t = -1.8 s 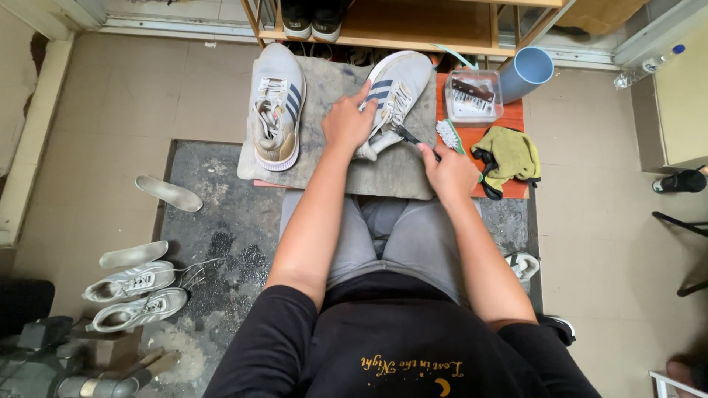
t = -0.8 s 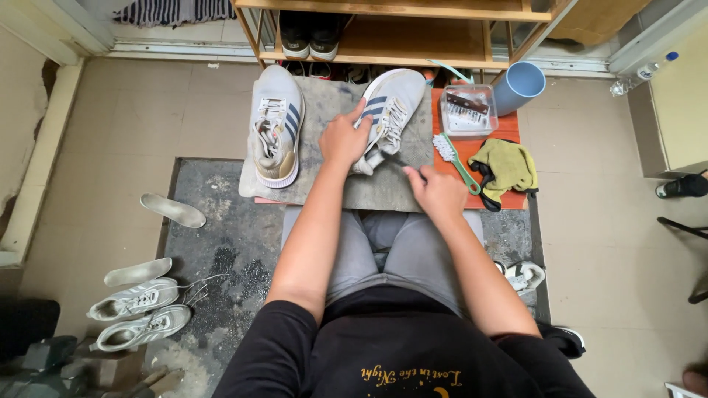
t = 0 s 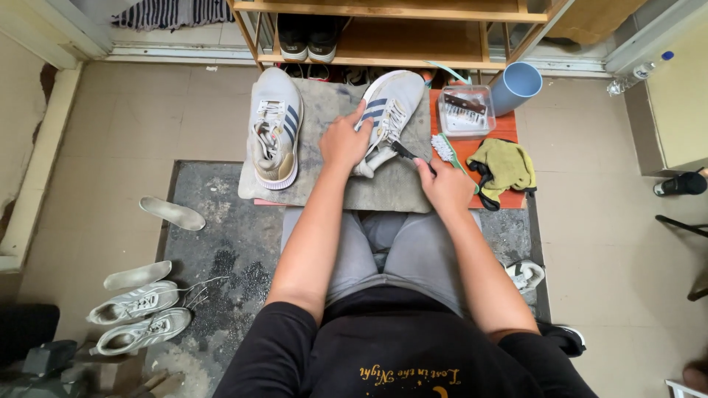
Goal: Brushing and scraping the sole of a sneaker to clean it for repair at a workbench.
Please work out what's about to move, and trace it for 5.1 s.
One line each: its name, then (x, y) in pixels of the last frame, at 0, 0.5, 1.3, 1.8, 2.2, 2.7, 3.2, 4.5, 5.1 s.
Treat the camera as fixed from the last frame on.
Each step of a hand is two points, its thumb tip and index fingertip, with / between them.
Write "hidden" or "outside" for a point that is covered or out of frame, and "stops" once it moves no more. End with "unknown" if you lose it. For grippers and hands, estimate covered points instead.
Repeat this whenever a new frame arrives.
small black brush: (412, 156) (396, 170) (469, 127) (419, 149) (405, 155) (413, 157) (405, 167) (394, 176) (410, 163)
right hand: (416, 164)/(431, 174) (400, 177)/(418, 188) (479, 129)/(479, 128) (439, 154)/(435, 149) (418, 161)/(417, 159) (426, 165)/(426, 161) (416, 176)/(414, 166) (405, 178)/(412, 195) (420, 173)/(428, 180)

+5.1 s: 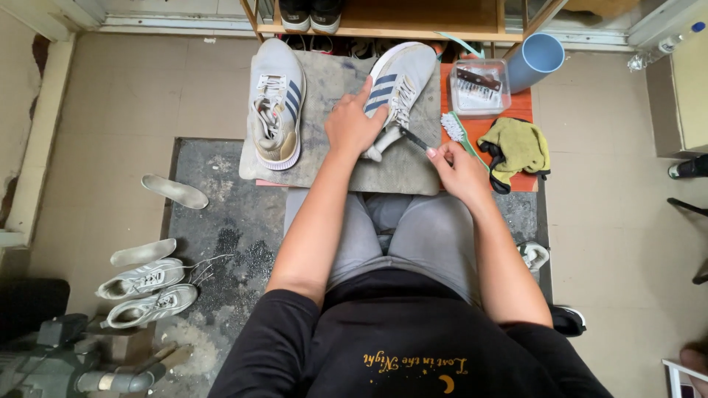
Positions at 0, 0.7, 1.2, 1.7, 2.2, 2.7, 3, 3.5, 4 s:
gray sneaker with blue stripes: (395, 95) (409, 115) stops
small black brush: (418, 143) (417, 162) (422, 152) (404, 169) (418, 152) (416, 156) (424, 150) (417, 157) (403, 168)
left hand: (385, 107)/(370, 81) (397, 129)/(401, 105) (397, 129)/(400, 106) (397, 129)/(399, 106) (397, 128)/(397, 106) (396, 126)/(396, 105) (397, 127)/(387, 103) stops
right hand: (429, 153)/(437, 160) (425, 171)/(424, 168) (428, 153)/(435, 165) (404, 168)/(411, 182) (422, 152)/(430, 167) (420, 158)/(425, 171) (428, 151)/(434, 163) (421, 162)/(427, 170) (407, 170)/(412, 180)

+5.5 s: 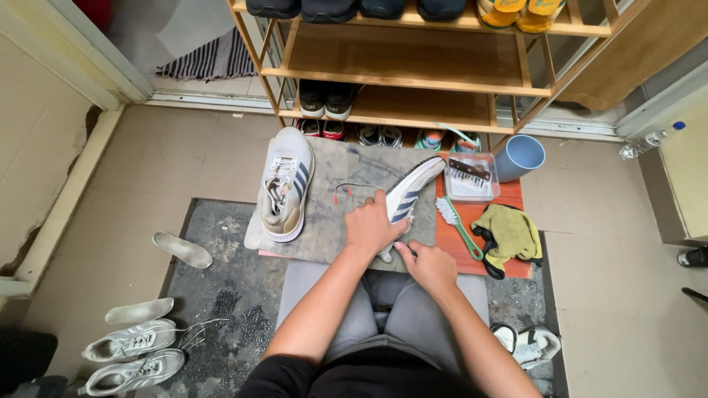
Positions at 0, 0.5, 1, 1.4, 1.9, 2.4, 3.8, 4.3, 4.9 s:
gray sneaker with blue stripes: (406, 200) (390, 176) stops
small black brush: (398, 245) (395, 212) (396, 211) (385, 220) (397, 210) (388, 215) (378, 231) (394, 216) (379, 228)
left hand: (409, 222)/(380, 204) (384, 192)/(366, 180) (388, 189)/(364, 179) stops
right hand: (398, 247)/(408, 258) (396, 213)/(406, 223) (397, 212)/(404, 224) (387, 219)/(393, 233) (400, 210)/(409, 225) (388, 217)/(396, 231) (380, 231)/(391, 241) (395, 219)/(407, 232) (381, 228)/(391, 239)

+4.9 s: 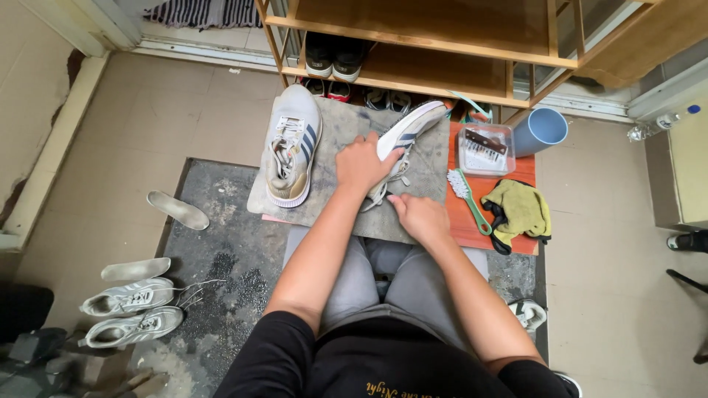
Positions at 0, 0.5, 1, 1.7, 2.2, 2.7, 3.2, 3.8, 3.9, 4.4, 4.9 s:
small black brush: (389, 196) (411, 180) (391, 196) (393, 192) (401, 183) (404, 187) (393, 192) (404, 187) (391, 197) (400, 187) (408, 184)
right hand: (392, 196)/(400, 208) (414, 182)/(421, 196) (394, 195)/(399, 207) (397, 193)/(403, 204) (407, 187)/(411, 201) (406, 189)/(413, 200) (400, 193)/(404, 205) (408, 189)/(412, 202) (396, 198)/(400, 209) (407, 189)/(412, 203) (413, 186)/(417, 199)

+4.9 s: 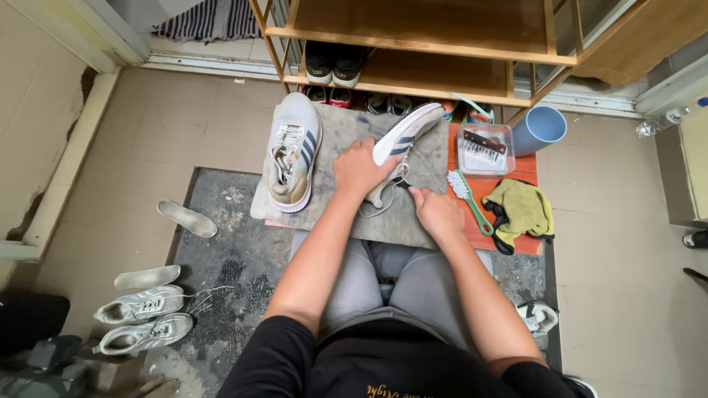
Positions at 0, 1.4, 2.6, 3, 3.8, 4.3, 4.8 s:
small black brush: (408, 187) (406, 191) (414, 188) (413, 193) (400, 198) (410, 193) (400, 200)
right hand: (413, 188)/(418, 202) (409, 195)/(416, 206) (419, 188)/(424, 201) (418, 192)/(422, 205) (405, 200)/(410, 214) (415, 196)/(421, 210) (407, 204)/(413, 216)

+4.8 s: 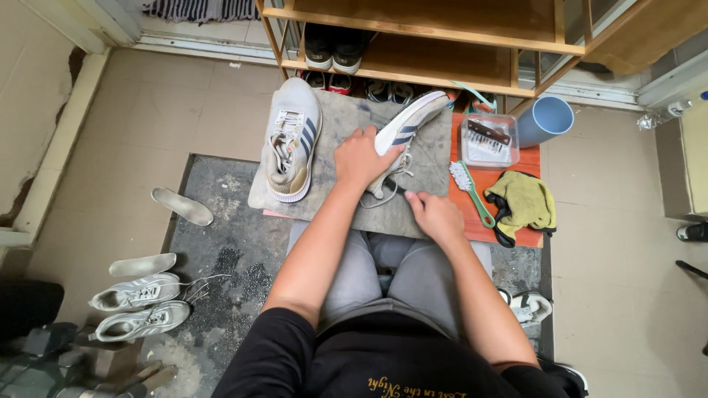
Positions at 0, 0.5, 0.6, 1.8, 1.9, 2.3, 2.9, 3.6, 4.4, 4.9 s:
gray sneaker with blue stripes: (400, 134) (401, 135) (401, 134) (395, 120) (390, 117) (353, 125) (396, 154) (402, 147) (376, 154) (358, 174)
small black brush: (402, 190) (408, 185) (395, 191) (424, 171) (426, 171) (396, 184) (401, 192) (412, 187) (438, 185) (422, 184)
left hand: (401, 147)/(375, 137) (402, 148)/(375, 138) (402, 148)/(374, 138) (386, 141)/(365, 125) (379, 139)/(360, 120) (354, 160)/(332, 144) (384, 191)/(380, 140) (395, 187)/(381, 135) (387, 161)/(361, 131) (380, 193)/(351, 151)
right hand: (409, 194)/(414, 206) (409, 188)/(415, 199) (402, 194)/(406, 203) (431, 182)/(429, 183) (432, 180)/(429, 181) (403, 191)/(403, 194) (400, 194)/(406, 199) (416, 193)/(426, 199) (439, 196)/(440, 196) (431, 197)/(429, 186)

